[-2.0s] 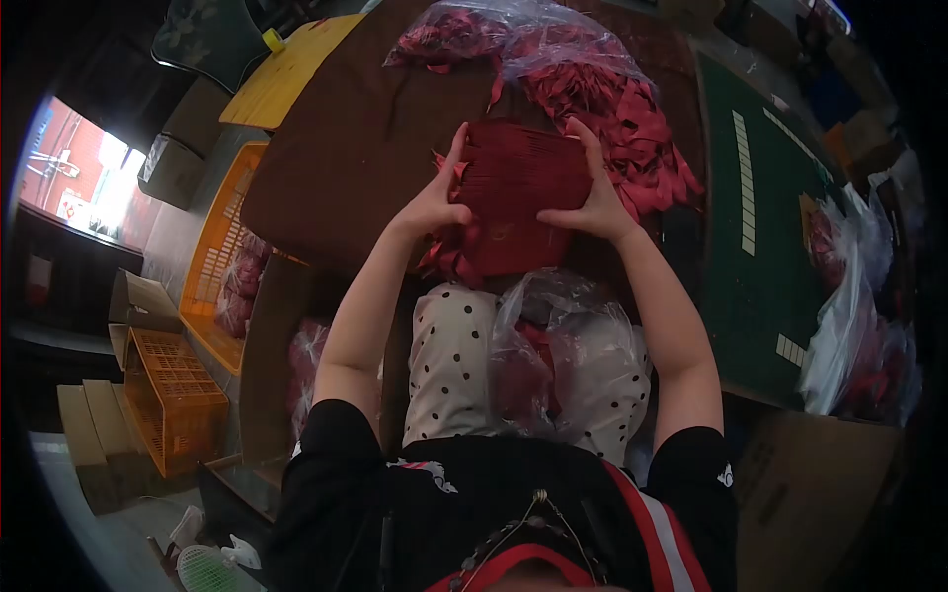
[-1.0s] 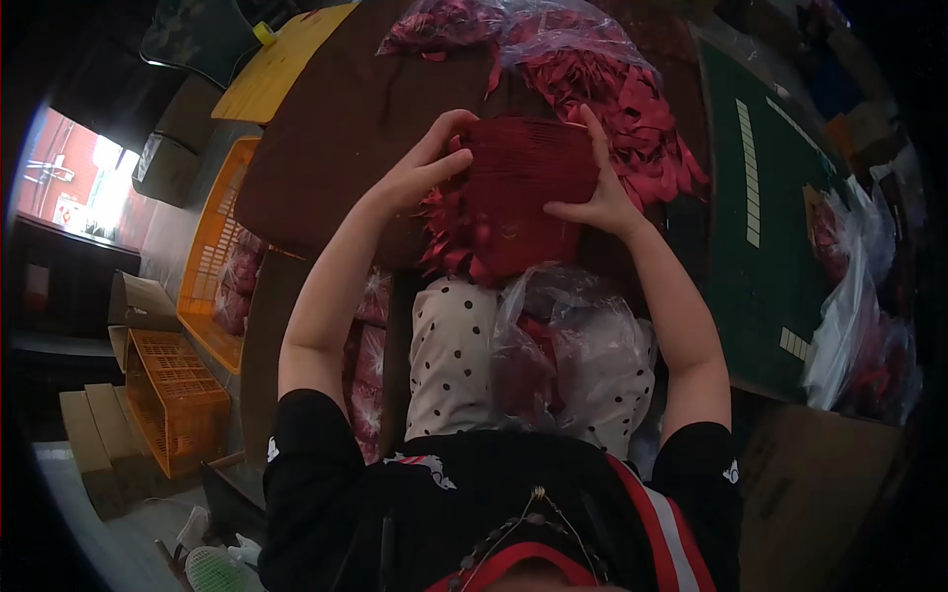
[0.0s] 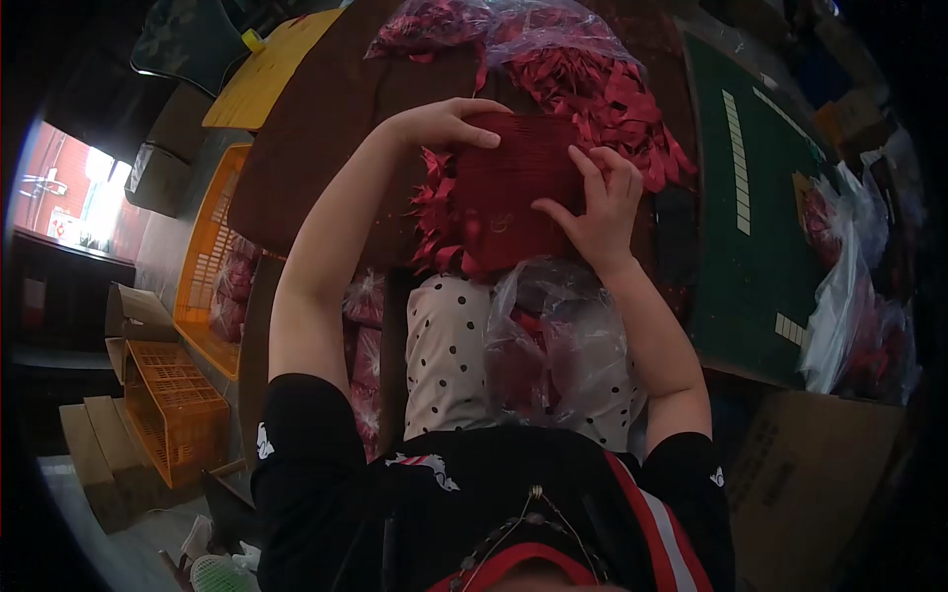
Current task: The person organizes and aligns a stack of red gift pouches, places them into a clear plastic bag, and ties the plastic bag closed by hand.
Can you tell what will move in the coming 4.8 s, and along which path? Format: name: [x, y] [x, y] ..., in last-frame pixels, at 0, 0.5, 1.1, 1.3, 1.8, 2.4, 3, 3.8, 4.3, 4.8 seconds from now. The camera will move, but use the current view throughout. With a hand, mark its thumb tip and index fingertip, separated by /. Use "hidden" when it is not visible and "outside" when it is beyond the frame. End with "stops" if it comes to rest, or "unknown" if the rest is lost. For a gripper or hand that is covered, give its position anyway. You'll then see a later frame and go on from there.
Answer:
right hand: [543, 201]/[575, 150] [540, 202]/[576, 157] [536, 212]/[576, 172] [538, 217]/[572, 181] [538, 216]/[569, 186] [517, 208]/[546, 177] [522, 203]/[569, 168] [511, 209]/[556, 176] [535, 211]/[572, 175] [534, 210]/[572, 173]

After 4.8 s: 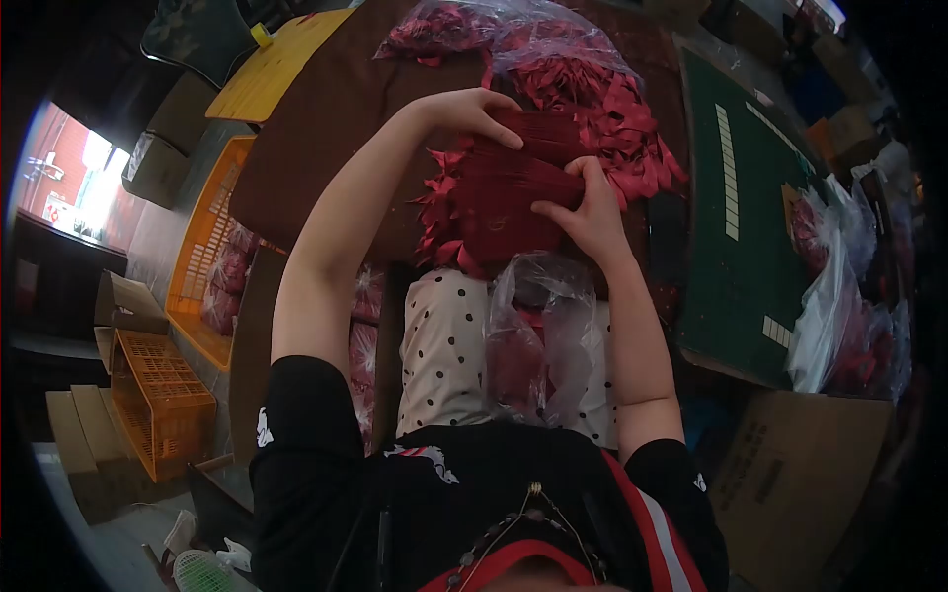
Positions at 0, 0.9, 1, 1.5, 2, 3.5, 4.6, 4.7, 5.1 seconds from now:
stack of red gift pouches: [511, 186] [516, 202] [524, 198] [518, 183] [525, 187] [518, 178] [531, 178] stops
left hand: [518, 147]/[521, 121] [516, 132]/[519, 110] [517, 132]/[520, 108] [525, 158]/[517, 114] [513, 201]/[520, 106] [506, 202]/[448, 111] [521, 201]/[477, 122] stops
right hand: [537, 206]/[573, 173] [543, 251]/[573, 219] [565, 238]/[596, 205] [547, 187]/[575, 154] [536, 190]/[548, 113] [594, 170]/[563, 119] [586, 96]/[543, 92] [590, 96]/[545, 94] [620, 145]/[578, 122]

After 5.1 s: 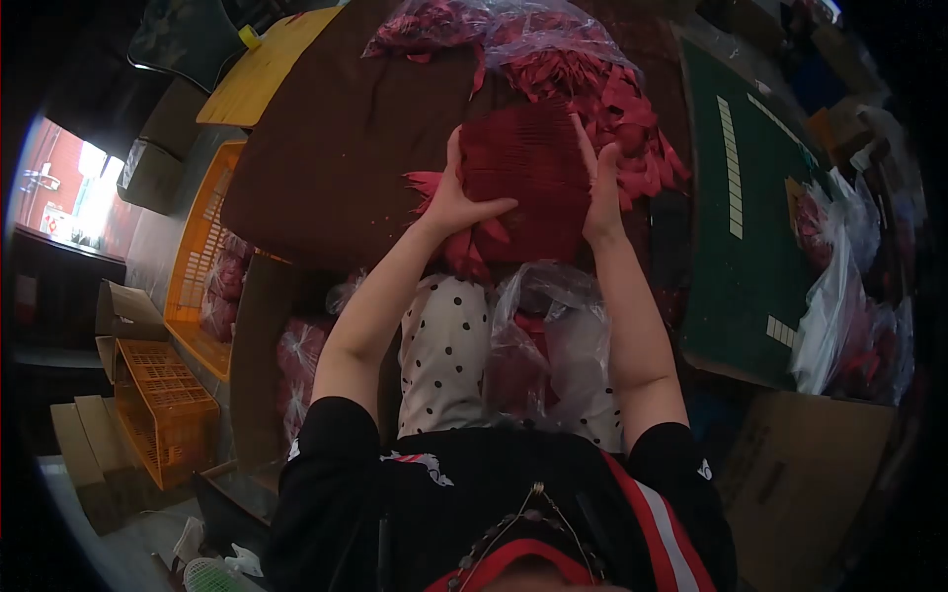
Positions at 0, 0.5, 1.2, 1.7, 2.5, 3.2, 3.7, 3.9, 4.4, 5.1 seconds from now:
stack of red gift pouches: [523, 181] [524, 181] [514, 193] [499, 196] [593, 180] hidden hidden hidden hidden hidden
clear plastic bag: [548, 340] [548, 340] [548, 340] [548, 340] [548, 340] [536, 367] [532, 379] [545, 376] [569, 372] [561, 357]
left hand: [516, 207]/[473, 124] [518, 203]/[470, 123] [509, 203]/[470, 123] [351, 203]/[301, 183] [478, 260]/[467, 214] [472, 391]/[491, 381] [492, 436]/[505, 432] [503, 436]/[514, 431] [512, 386]/[518, 370] [516, 276]/[518, 264]
right hand: [621, 146]/[576, 120] [603, 131]/[566, 113] [521, 202]/[503, 99] [518, 198]/[515, 132] [658, 185]/[630, 165] unknown

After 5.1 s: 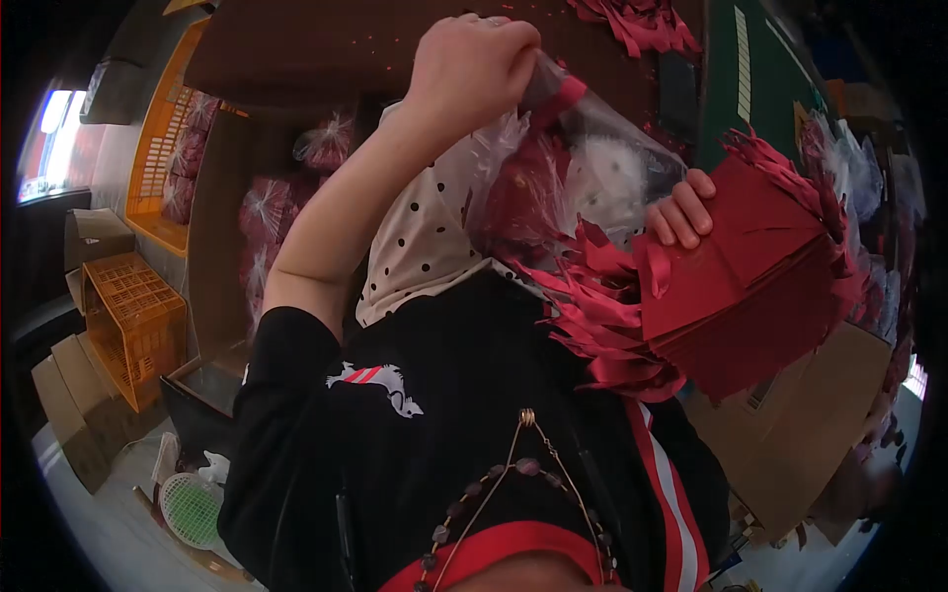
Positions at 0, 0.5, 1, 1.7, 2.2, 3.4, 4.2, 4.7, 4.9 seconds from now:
clear plastic bag: [563, 178] [567, 160] [545, 179] [517, 189] [536, 190] [553, 171] [538, 148] [443, 120] [456, 107]
loose red ribbon: [560, 101] [560, 101] [560, 101] [560, 101] [495, 113] [601, 66] hidden hidden hidden
left hand: [525, 59]/[527, 50] [539, 217]/[574, 183] [508, 271]/[503, 250] [521, 158]/[499, 86] [496, 136]/[499, 84] [578, 62]/[590, 45] [518, 192]/[555, 166] [433, 189]/[458, 165] [433, 180]/[444, 162]

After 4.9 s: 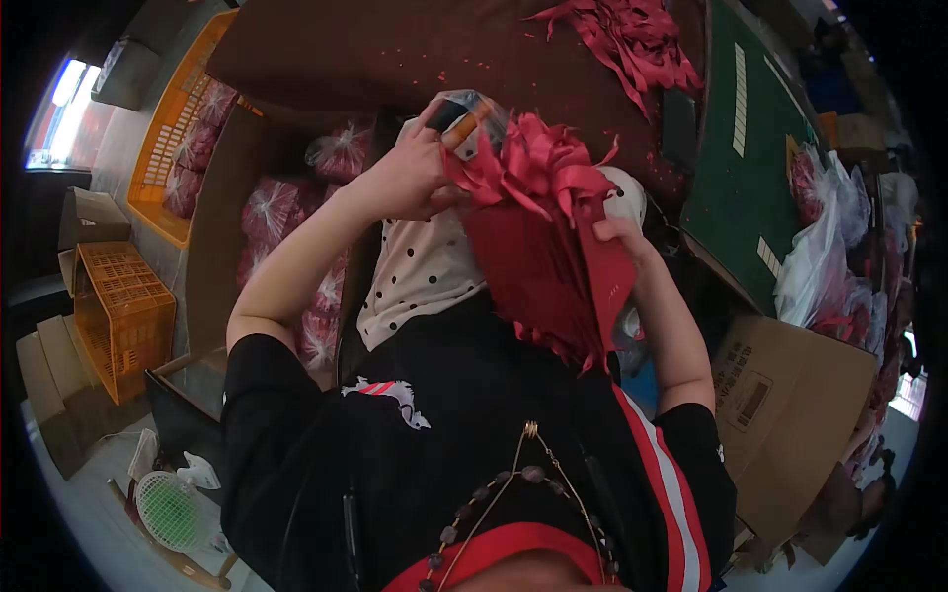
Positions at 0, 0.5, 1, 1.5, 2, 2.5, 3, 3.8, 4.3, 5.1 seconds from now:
stack of red gift pouches: [551, 249] [543, 215] [576, 207] [557, 181] [541, 187] [536, 186] [535, 186] [540, 194] [540, 219] [534, 227]
clear plastic bag: [477, 126] [472, 149] [476, 195] [483, 200] [496, 243] [482, 230] [470, 224] [496, 258] [524, 271] [529, 232]
left hand: [453, 192]/[465, 176] [446, 191]/[457, 179] [425, 178]/[436, 168] [472, 262]/[476, 236] [488, 314]/[510, 304] [511, 308]/[505, 290] [486, 302]/[493, 268] [539, 329]/[554, 333] [482, 196]/[477, 158] [524, 117]/[537, 91]
right hand: [596, 228]/[558, 201] [580, 195]/[557, 194] [626, 189]/[595, 179] [604, 175]/[585, 174] [563, 175]/[553, 172] [551, 176]/[543, 173] [550, 172]/[541, 172] [555, 193]/[546, 186] [561, 224]/[563, 199] [550, 241]/[575, 200]

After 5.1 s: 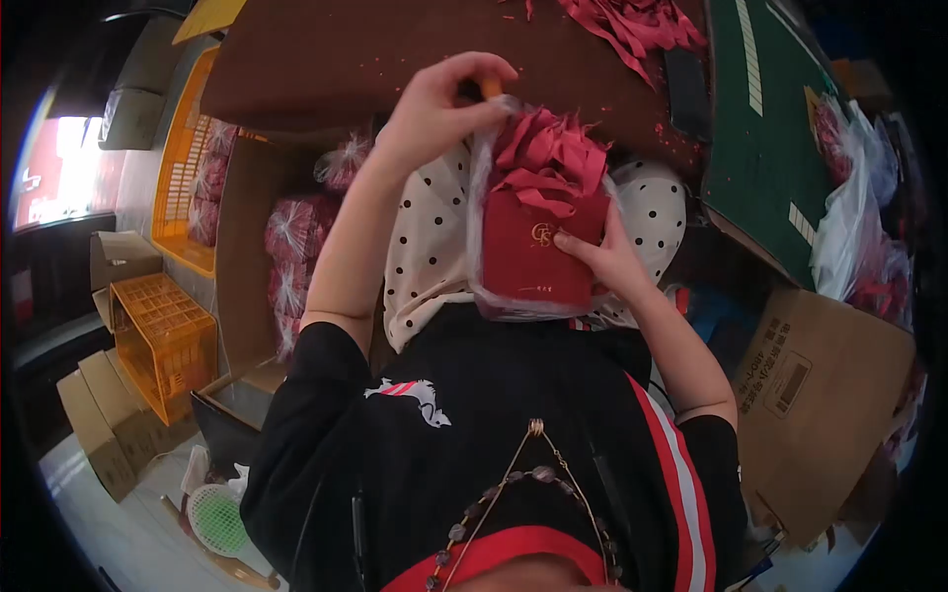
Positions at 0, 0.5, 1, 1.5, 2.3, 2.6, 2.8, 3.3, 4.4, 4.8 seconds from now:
stack of red gift pouches: [539, 222] [557, 195] [559, 209] [548, 201] [546, 198] [543, 202] [544, 201] [529, 221] [542, 201] [537, 197]
clear plastic bag: [533, 229] [540, 193] [550, 204] [581, 187] [569, 190] [552, 203] [568, 195] [522, 227] [546, 194] [531, 199]
left hand: [502, 111]/[511, 80] [553, 259]/[583, 211] [539, 267]/[564, 217] [529, 260]/[559, 218] [535, 267]/[560, 220] [533, 268]/[556, 221] [535, 272]/[556, 224] [537, 273]/[553, 227] [512, 273]/[536, 232] [510, 258]/[540, 219]
right hand: [556, 236]/[581, 187] [556, 233]/[590, 182] [615, 189]/[620, 145] [730, 177]/[695, 131] [630, 149]/[636, 82] [629, 147]/[599, 81] [695, 160]/[663, 70] [533, 192]/[528, 181] [590, 124]/[584, 89] [551, 141]/[548, 134]

